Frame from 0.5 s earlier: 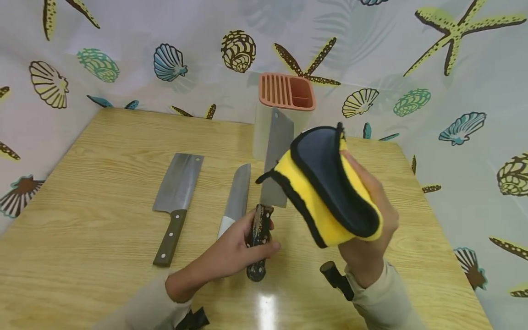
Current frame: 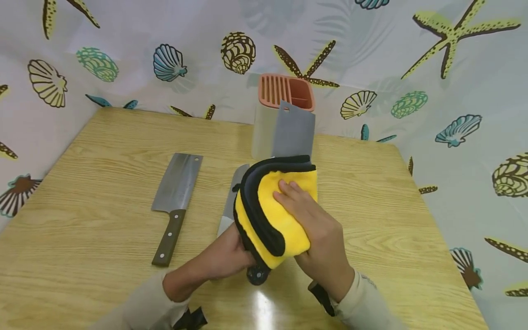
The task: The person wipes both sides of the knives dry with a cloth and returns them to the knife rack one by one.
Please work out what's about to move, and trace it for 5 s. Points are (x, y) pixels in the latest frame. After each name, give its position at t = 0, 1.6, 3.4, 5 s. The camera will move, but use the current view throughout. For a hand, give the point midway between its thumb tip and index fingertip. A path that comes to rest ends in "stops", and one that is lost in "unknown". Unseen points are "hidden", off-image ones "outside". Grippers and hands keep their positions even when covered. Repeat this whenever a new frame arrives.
yellow and black cloth: (274, 209) (270, 210) (272, 198) (269, 202)
cleaver with mottled black handle: hidden (290, 155) (302, 148) (297, 148)
right hand: (277, 203) (275, 204) (282, 190) (276, 191)

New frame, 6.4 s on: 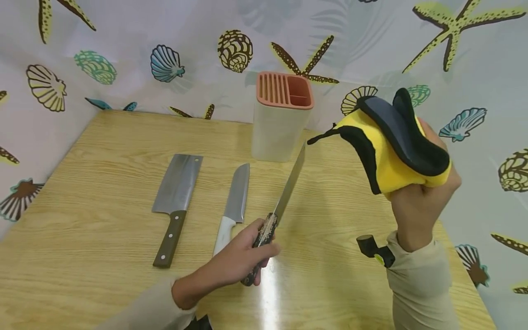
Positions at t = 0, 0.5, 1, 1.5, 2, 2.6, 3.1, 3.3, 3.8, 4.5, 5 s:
yellow and black cloth: (394, 145) (385, 151) (377, 150) (380, 156) (379, 171) (386, 200) (381, 202) (375, 209) stops
cleaver with mottled black handle: (279, 209) (275, 208) (283, 205) (292, 212) stops
left hand: (278, 238) (276, 226) (286, 224) (298, 240) (305, 248) (305, 252) (303, 249) (289, 221) (247, 117) (262, 100) (264, 99)
right hand: (396, 132) (387, 141) (384, 144) (379, 146) (392, 165) (382, 208) (374, 212) (361, 206) (317, 211) (299, 225) (299, 227)

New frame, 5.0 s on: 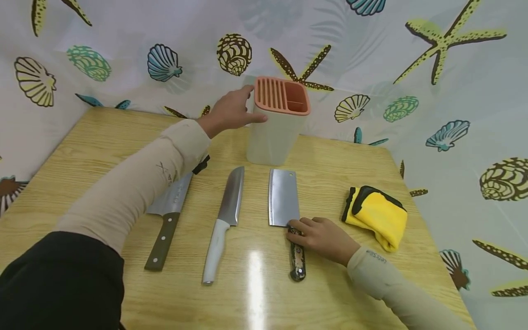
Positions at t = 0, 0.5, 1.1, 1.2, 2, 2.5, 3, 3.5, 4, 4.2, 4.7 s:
cleaver with mottled black handle: (288, 216) (288, 215) (364, 112) (376, 73) (306, 38) (293, 62) (290, 65) (286, 73) stops
right hand: (295, 231) (294, 228) (358, 114) (368, 79) (311, 37) (293, 72) (283, 88) (282, 97) (291, 94) (297, 92) (256, 177)

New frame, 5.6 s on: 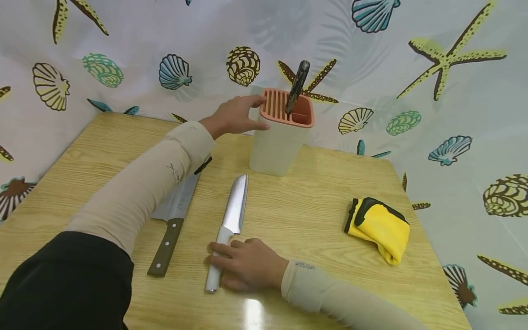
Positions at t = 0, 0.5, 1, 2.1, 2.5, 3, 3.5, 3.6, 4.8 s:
white-handled knife: (229, 227) (232, 230) (238, 226) (307, 112) (329, 50) (311, 57) (293, 77) (293, 78) (288, 83)
right hand: (218, 265) (225, 262) (232, 254) (313, 106) (333, 34) (309, 46) (291, 74) (291, 76) (314, 92)

